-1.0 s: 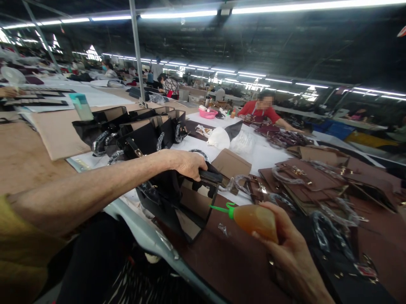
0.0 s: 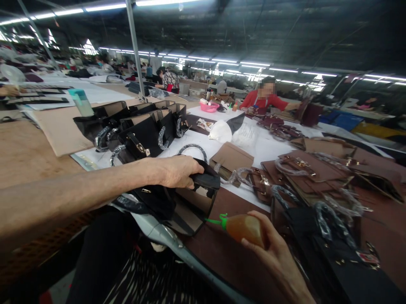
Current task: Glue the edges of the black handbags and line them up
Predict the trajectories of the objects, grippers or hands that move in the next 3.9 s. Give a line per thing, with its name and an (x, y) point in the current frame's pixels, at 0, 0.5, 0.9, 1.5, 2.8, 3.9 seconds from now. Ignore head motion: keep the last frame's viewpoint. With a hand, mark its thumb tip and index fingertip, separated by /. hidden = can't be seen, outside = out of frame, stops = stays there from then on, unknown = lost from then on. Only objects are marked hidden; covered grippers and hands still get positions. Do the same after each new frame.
amber glue bottle with green nozzle: (244, 230) (243, 231) (244, 232) (242, 242) (238, 251) (227, 276)
black handbag with tan sides: (176, 198) (156, 223) (154, 235) (150, 245) (147, 251) (144, 256)
left hand: (191, 186)/(195, 183) (181, 199)/(186, 195) (175, 208)/(181, 204) (171, 218)/(178, 214) (168, 223)/(177, 219) (168, 224)/(176, 217)
right hand: (244, 237)/(248, 215) (245, 235)/(249, 218) (245, 233)/(250, 220) (244, 241)/(247, 227) (241, 248)/(242, 235) (229, 274)/(230, 250)

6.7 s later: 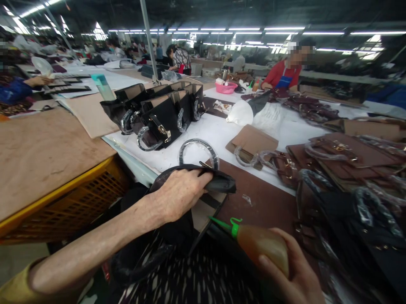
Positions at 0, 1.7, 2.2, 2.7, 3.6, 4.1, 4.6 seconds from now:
amber glue bottle with green nozzle: (261, 247) outside (269, 111) (277, 123) (296, 139) (288, 145) (292, 147)
black handbag with tan sides: (178, 215) (225, 159) (214, 178) (210, 184) (224, 189) (223, 189) (220, 186)
left hand: (205, 189)/(207, 183) (239, 189)/(239, 193) (200, 212)/(197, 221) (163, 201)/(172, 208) (213, 165)/(215, 157) (226, 164)/(206, 147) (224, 156)/(212, 153)
right hand: (261, 249)/(268, 230) outside/(391, 180) (297, 98)/(269, 104) (304, 111)/(274, 113) (330, 127)/(291, 126) (322, 131)/(278, 133) (327, 130)/(283, 133)

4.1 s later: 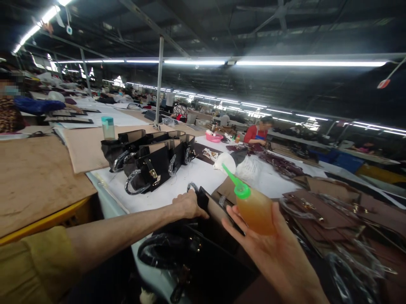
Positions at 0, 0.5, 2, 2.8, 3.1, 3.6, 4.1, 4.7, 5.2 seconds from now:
amber glue bottle with green nozzle: (256, 209) (258, 213) (277, 259) (257, 258) (259, 257) (260, 258) (254, 252) (273, 237) (269, 232)
black handbag with tan sides: (206, 249) (204, 245) (155, 265) (147, 269) (150, 271) (158, 260) (158, 261) (184, 217) (183, 216)
left hand: (210, 218)/(193, 197) (209, 209)/(198, 204) (198, 227)/(195, 224) (191, 230)/(188, 228) (191, 231)/(189, 228) (194, 222)/(190, 220) (194, 222)/(191, 221) (208, 195)/(209, 194) (205, 197)/(208, 194)
right hand: (274, 202)/(248, 197) (276, 202)/(251, 199) (277, 276)/(284, 237) (256, 277)/(264, 241) (258, 275)/(266, 239) (259, 266)/(266, 237) (253, 261)/(260, 234) (272, 243)/(281, 223) (268, 239)/(278, 219)

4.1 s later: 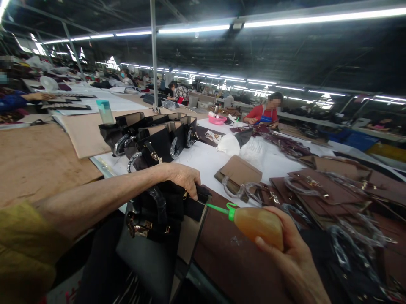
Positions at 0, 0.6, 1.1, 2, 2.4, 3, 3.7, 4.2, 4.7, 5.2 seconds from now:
amber glue bottle with green nozzle: (258, 226) (278, 213) (274, 209) (256, 226) (248, 233) (242, 241) (238, 250) (238, 260) (241, 259) (236, 255)
black handbag with tan sides: (162, 235) (186, 196) (185, 195) (184, 197) (182, 199) (176, 204) (161, 235) (158, 242) stops
left hand: (196, 201)/(193, 199) (211, 174)/(211, 173) (208, 176)/(211, 174) (208, 179)/(210, 176) (207, 181)/(208, 178) (199, 193)/(202, 189) (187, 218)/(195, 213) (183, 232)/(198, 218) stops
right hand: (257, 235)/(264, 210) (278, 219)/(288, 200) (273, 214)/(284, 196) (256, 234)/(264, 212) (248, 241)/(254, 219) (241, 247)/(248, 226) (239, 257)/(245, 236) (240, 259)/(244, 245) (244, 256)/(244, 247) (234, 261)/(243, 240)

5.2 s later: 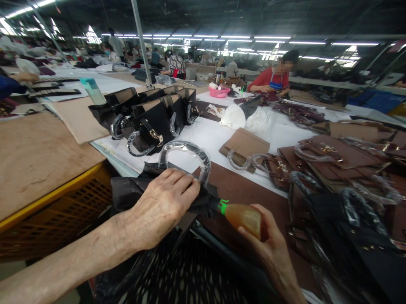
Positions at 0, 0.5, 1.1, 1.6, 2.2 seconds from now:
amber glue bottle with green nozzle: (243, 220) (245, 225) (245, 230) (239, 239) (242, 248)
right hand: (241, 225)/(250, 207) (246, 225)/(251, 213) (247, 227)/(250, 215) (243, 236)/(244, 222) (246, 244)/(244, 228)

